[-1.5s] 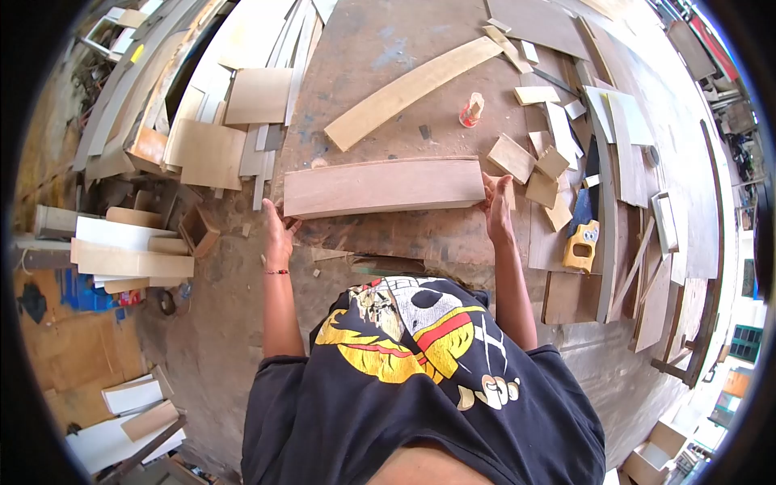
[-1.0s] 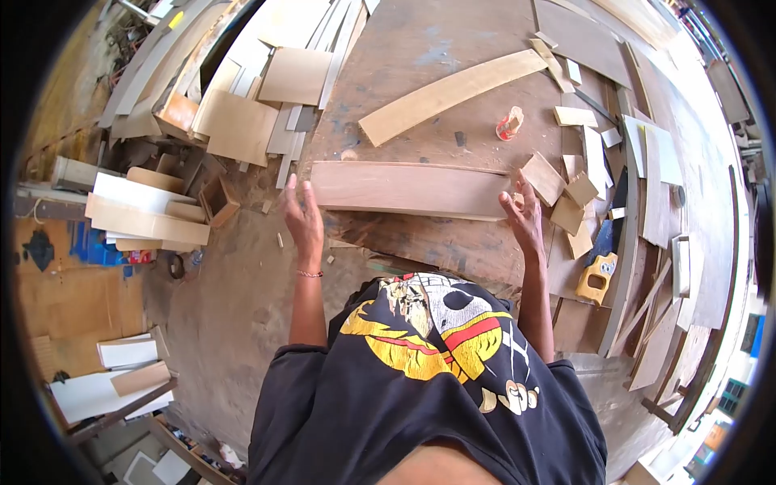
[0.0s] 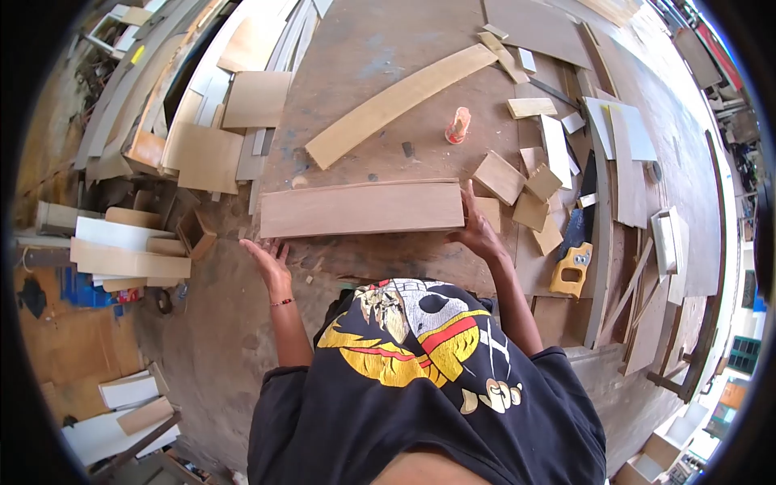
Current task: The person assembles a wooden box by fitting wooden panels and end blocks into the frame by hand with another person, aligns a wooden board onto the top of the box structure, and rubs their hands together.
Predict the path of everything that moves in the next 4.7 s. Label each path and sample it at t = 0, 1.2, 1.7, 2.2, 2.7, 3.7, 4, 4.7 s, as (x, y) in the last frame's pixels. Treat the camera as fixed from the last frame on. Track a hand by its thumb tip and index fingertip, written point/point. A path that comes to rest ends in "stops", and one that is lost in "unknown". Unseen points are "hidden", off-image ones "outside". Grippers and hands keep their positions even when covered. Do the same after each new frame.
long wooden box frame: (361, 226) (362, 225) (353, 193) (384, 76) (378, 52) stops
wide pinkish plywood panel: (361, 209) (362, 207) (354, 175) (382, 50) (377, 35) stops
thin plywood side panel: (361, 183) (362, 183) (353, 151) (380, 33) (374, 21) stops
left hand: (240, 240)/(258, 234) (235, 217)/(266, 220) (218, 198)/(254, 196) (258, 61)/(283, 76) (293, 37)/(305, 52) (296, 52)/(298, 60) (298, 55)/(296, 65) (303, 53)/(299, 54)
right hand: (447, 238)/(473, 178) (446, 229)/(468, 170) (446, 194)/(468, 123) (477, 77)/(487, 21) (443, 49)/(449, 15) (444, 31)/(450, 31) (443, 30)/(450, 33) (444, 25)/(446, 28)

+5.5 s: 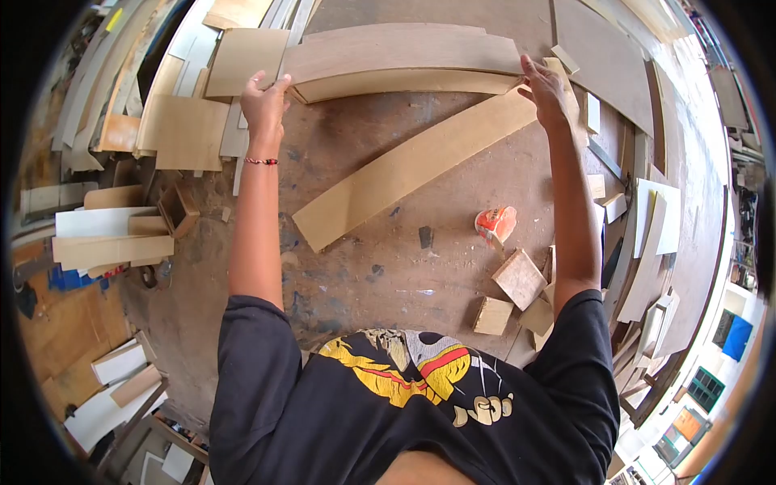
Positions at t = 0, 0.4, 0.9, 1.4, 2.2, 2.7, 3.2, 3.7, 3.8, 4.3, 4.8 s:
left hand: (288, 75)/(280, 74) (286, 74)/(287, 81) (283, 76)/(279, 70) (284, 76)/(280, 71) (292, 56)/(282, 49) (290, 57)/(282, 51) (296, 55)/(290, 53) (306, 31)/(305, 32) (308, 29)/(308, 30) (306, 33)/(302, 40) (301, 28)/(297, 33)
right hand: (522, 56)/(518, 62) (525, 49)/(509, 64) (514, 57)/(506, 60) (512, 60)/(509, 60) (508, 50)/(516, 61) (504, 45)/(514, 52) (505, 47)/(516, 58) (487, 21)/(498, 36) (480, 15)/(490, 31) (482, 14)/(486, 32) (498, 5)/(494, 22)

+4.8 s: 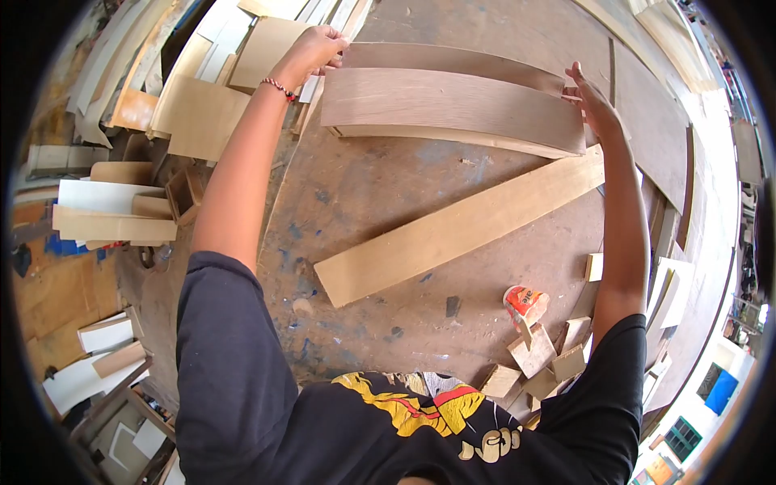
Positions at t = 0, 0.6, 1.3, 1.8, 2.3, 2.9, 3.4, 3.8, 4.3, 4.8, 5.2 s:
long wooden box frame: (455, 133) (455, 133) (455, 133) (455, 133) (455, 133) (455, 133) (455, 113) (455, 116) (457, 114) stops
wide pinkish plywood panel: (456, 102) (456, 99) (456, 100) (446, 103) (421, 222) (442, 228) stops
thin plywood side panel: (455, 59) hidden hidden hidden (458, 80) (458, 80) (455, 80) (457, 86) (457, 84) (470, 88) (465, 87)
left hand: (351, 44)/(344, 47) (353, 65)/(347, 71) (328, 54)/(330, 73) (324, 56)/(336, 77) (319, 59)/(333, 76) (351, 125)/(308, 78) (374, 132)/(299, 85) (382, 136)/(309, 83) (327, 59)/(338, 63) (389, 40)/(376, 46) (557, 105)/(534, 95)
right hand: (575, 63)/(561, 75) (576, 90)/(562, 103) (569, 96)/(572, 89) (526, 145)/(518, 78) (515, 242)/(493, 176) (506, 90)/(510, 68) (485, 95)/(486, 87) (484, 94)/(486, 85) (479, 77)/(490, 94) (590, 99)/(583, 86) (553, 171)/(585, 121)

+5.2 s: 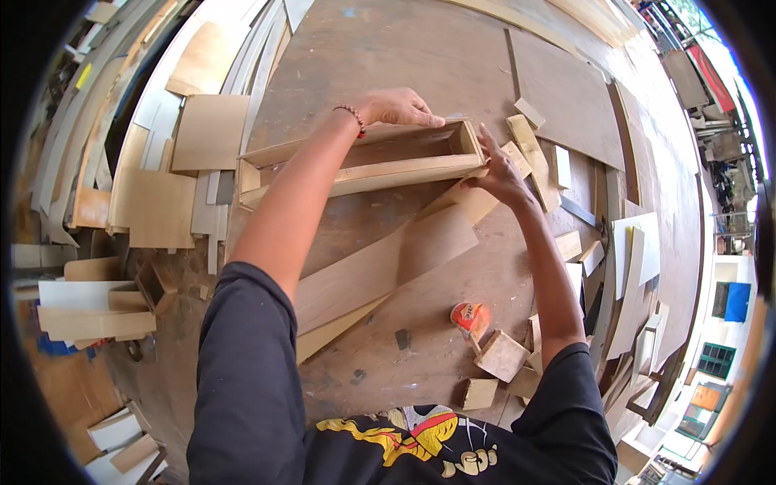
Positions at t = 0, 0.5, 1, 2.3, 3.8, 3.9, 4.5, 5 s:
left hand: (440, 124)/(422, 120) (413, 128)/(427, 128) (409, 127)/(425, 128) (412, 126)/(425, 128) (415, 125)/(422, 130) (415, 126)/(421, 131) (414, 127)/(420, 128) (449, 120)/(436, 109)
right hand: (462, 186)/(482, 125) (455, 174)/(461, 137) (456, 171)/(461, 144) (473, 131)/(483, 120) (463, 132)/(473, 142) (462, 132)/(472, 142) (460, 132)/(475, 141) (494, 136)/(485, 150)

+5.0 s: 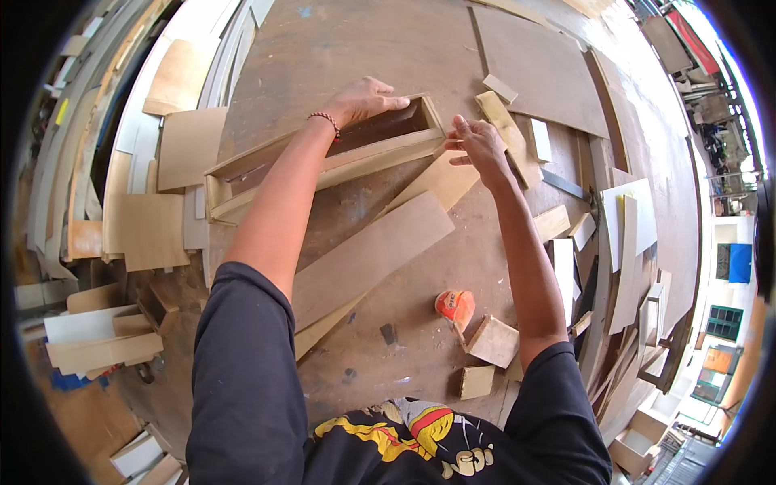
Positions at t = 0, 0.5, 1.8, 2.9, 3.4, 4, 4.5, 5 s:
long wooden box frame: (325, 160) (267, 188) (285, 175) (294, 169) (297, 169) (300, 168) (289, 172) (287, 171)
thin plywood side panel: (310, 132) (260, 158) (272, 150) (287, 144) (289, 143) (289, 144) (278, 148) (276, 145)
left hand: (409, 106)/(397, 96) (176, 146)/(166, 127) (231, 229)/(193, 204) (237, 224)/(200, 195) (238, 224)/(200, 195) (237, 225)/(222, 204) (241, 227)/(201, 199) (240, 227)/(198, 199)
right hand: (459, 117)/(453, 132) (404, 101)/(418, 89) (263, 201)/(265, 192) (239, 162)/(237, 160) (238, 163)/(237, 161) (246, 213)/(236, 190) (229, 177)/(243, 177) (249, 183)/(253, 182)

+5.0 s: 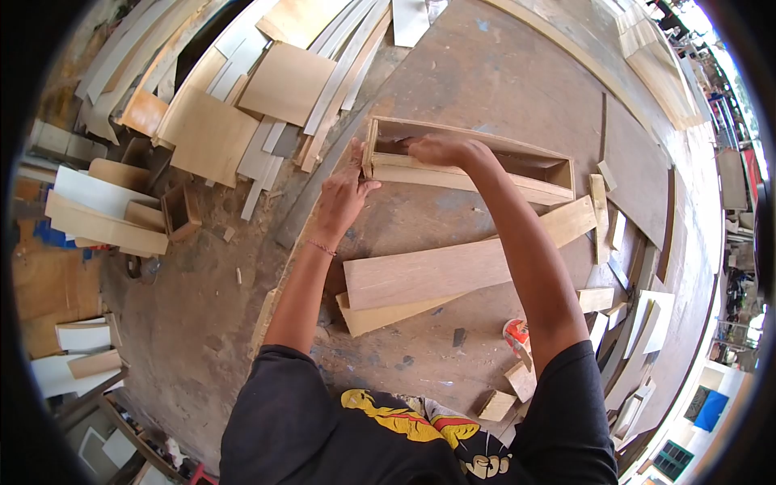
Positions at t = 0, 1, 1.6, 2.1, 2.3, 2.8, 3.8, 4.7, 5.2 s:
left hand: (376, 183)/(357, 135) (383, 185)/(364, 172) (378, 185)/(359, 139) (383, 183)/(366, 151) (382, 181)/(365, 169) (385, 179)/(348, 134) (384, 179)/(354, 135) (390, 193)/(356, 136) (390, 191)/(369, 119)
right hand: (412, 149)/(403, 149) (410, 143)/(409, 151) (483, 147)/(492, 157) (517, 144)/(522, 121) (513, 146)/(517, 126) (465, 135)/(466, 132) (466, 138)/(466, 132) (609, 170)/(577, 154) (602, 179)/(569, 157)

